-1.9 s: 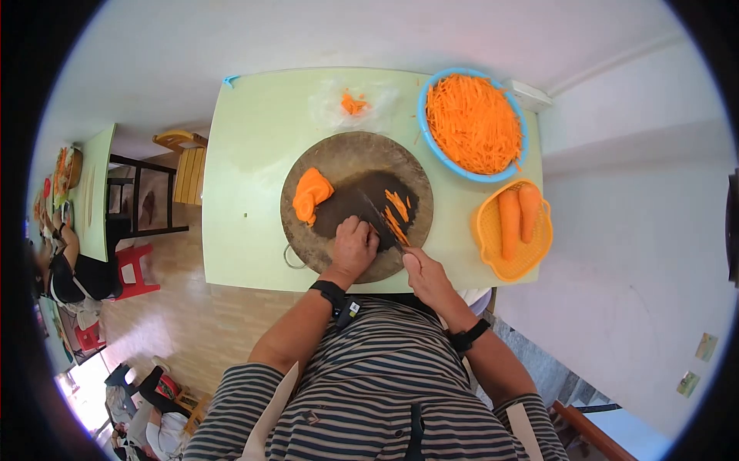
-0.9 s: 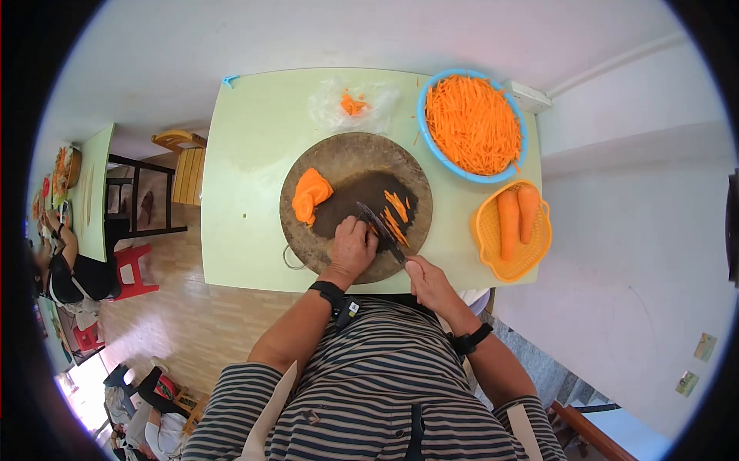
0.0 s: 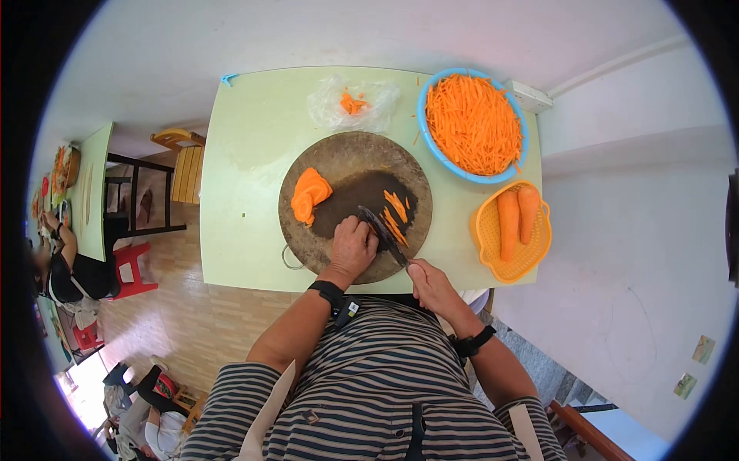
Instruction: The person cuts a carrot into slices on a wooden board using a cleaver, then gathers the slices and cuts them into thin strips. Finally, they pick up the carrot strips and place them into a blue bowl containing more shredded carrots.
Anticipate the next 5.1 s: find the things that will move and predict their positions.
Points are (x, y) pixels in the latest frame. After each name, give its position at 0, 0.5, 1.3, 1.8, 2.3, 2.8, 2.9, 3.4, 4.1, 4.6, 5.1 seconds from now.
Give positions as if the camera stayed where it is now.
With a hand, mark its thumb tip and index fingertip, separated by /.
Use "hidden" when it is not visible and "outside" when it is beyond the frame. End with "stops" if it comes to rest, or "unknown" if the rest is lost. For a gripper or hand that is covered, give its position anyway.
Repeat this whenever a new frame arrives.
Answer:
cleaver with patterned blade: (388, 240) (388, 237) (380, 230) (406, 221) (408, 224) (418, 222) (425, 221) (425, 224) (448, 227) (444, 228) (440, 229)
bunch of thin carrot strips: (395, 216) (395, 216) (395, 216) (395, 216) (384, 216) (375, 217) (384, 218) (387, 221) (396, 217) (395, 214) (394, 211)
left hand: (370, 236)/(367, 233) (370, 236)/(366, 233) (371, 237)/(368, 234) (371, 234)/(373, 227) (361, 197)/(400, 214) (351, 195)/(378, 204) (358, 200)/(374, 206) (376, 216)/(385, 214) (377, 215)/(380, 202) (382, 225)/(385, 203) (310, 210)/(294, 201)
right hand: (412, 266)/(406, 266) (411, 266)/(406, 265) (400, 257)/(399, 254) (426, 248)/(412, 251) (441, 238)/(412, 250) (449, 236)/(421, 249) (455, 237)/(427, 249) (456, 240)/(429, 252) (471, 248)/(446, 255) unknown

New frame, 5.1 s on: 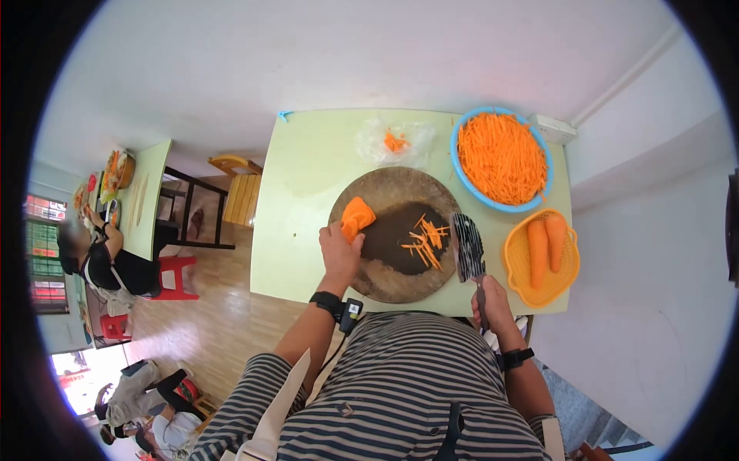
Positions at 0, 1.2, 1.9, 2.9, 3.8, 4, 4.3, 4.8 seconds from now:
cleaver with patterned blade: (470, 254) (464, 261) (425, 275) (442, 254) (428, 268) (426, 265) stops
small oval carrot slice: (350, 230) (374, 252) stops
small carrot end piece: hidden (353, 239) (371, 250) (414, 253) (411, 258) stops
left hand: (354, 232)/(341, 223) (356, 243)/(350, 239) (373, 253)/(368, 249) (412, 254)/(409, 250) (415, 256)/(413, 253) stops
right hand: (487, 276)/(471, 282) (481, 284)/(466, 289) (451, 290)/(445, 303) (462, 275)/(456, 284) (444, 293)/(446, 284) (442, 296)/(444, 286) stops

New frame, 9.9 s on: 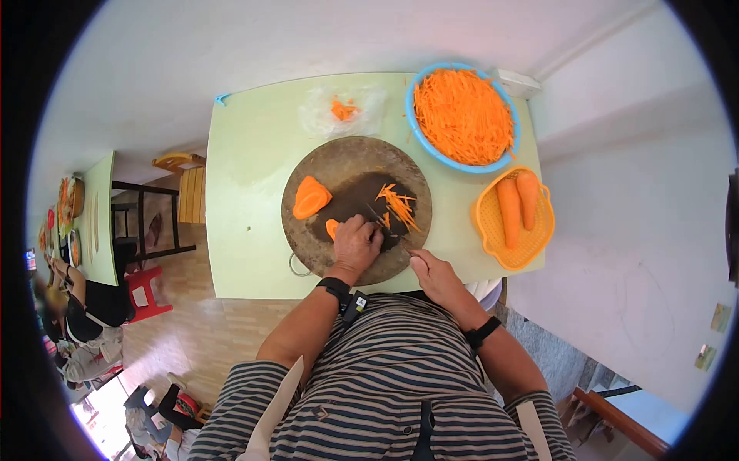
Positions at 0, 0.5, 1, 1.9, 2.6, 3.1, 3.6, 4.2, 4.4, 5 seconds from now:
cleaver with patterned blade: (393, 233) (393, 242) (396, 236) (394, 238) (396, 242) stops
right hand: (412, 259)/(410, 253) (415, 266)/(415, 260) (417, 261)/(416, 256) (416, 262)/(415, 258) (418, 265)/(416, 262) (421, 267)/(418, 264) (420, 264)/(417, 262) (424, 268)/(420, 269) stops

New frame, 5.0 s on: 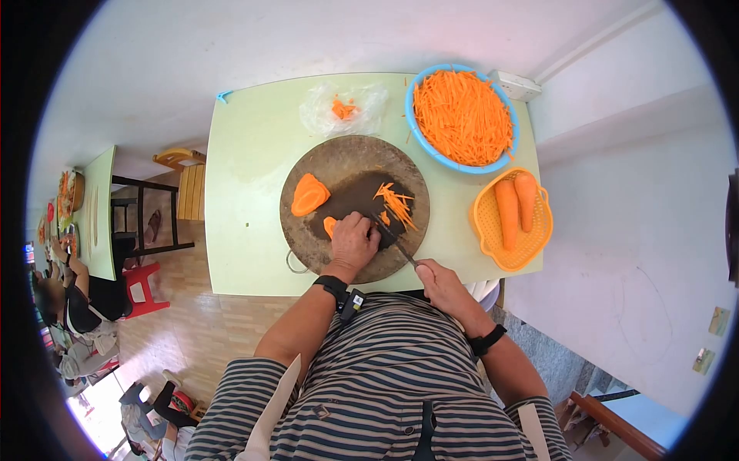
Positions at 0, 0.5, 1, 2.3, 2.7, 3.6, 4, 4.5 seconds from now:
cleaver with patterned blade: (396, 243) (393, 244) (396, 245) (411, 222) (422, 237) (443, 225) (425, 230) (391, 235)
left hand: (373, 230)/(370, 228) (373, 230)/(369, 229) (366, 228)/(364, 223) (396, 227)/(398, 222) (391, 207)/(395, 202) (381, 201)/(390, 190) (344, 196)/(344, 202) (342, 231)/(328, 219)
right hand: (420, 267)/(416, 267) (417, 267)/(416, 265) (421, 268)/(417, 267) (443, 239)/(421, 249) (455, 249)/(431, 263) (468, 247)/(445, 255) (452, 251)/(435, 261) (422, 247)/(410, 259)

